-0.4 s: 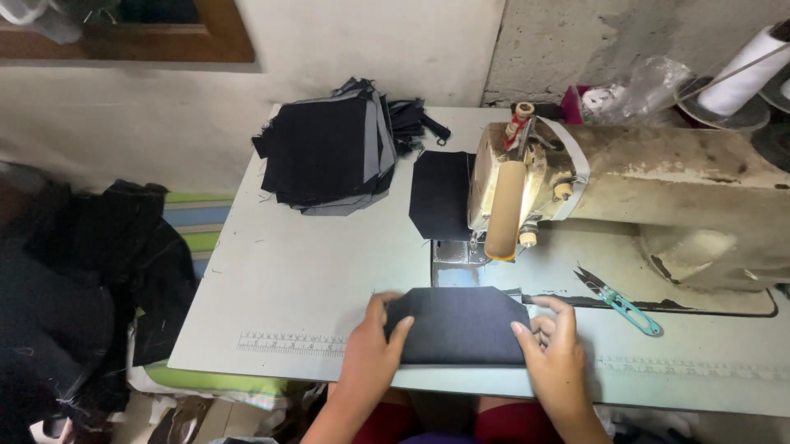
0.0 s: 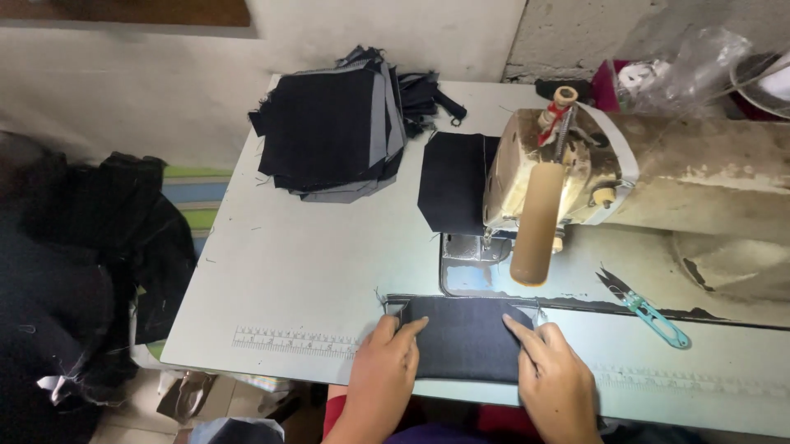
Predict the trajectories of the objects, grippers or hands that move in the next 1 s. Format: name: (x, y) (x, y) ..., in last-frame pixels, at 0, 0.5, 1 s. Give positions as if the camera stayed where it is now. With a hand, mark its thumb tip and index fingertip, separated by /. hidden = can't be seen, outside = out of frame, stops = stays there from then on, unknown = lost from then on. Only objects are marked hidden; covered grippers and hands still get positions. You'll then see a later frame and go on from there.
dark fabric piece with zipper: (464, 339) (463, 337) (466, 321)
left hand: (409, 344)/(423, 318) (410, 340)/(419, 310) (471, 331)/(474, 287)
right hand: (532, 349)/(508, 318) (531, 345)/(506, 314) (491, 339)/(487, 304)

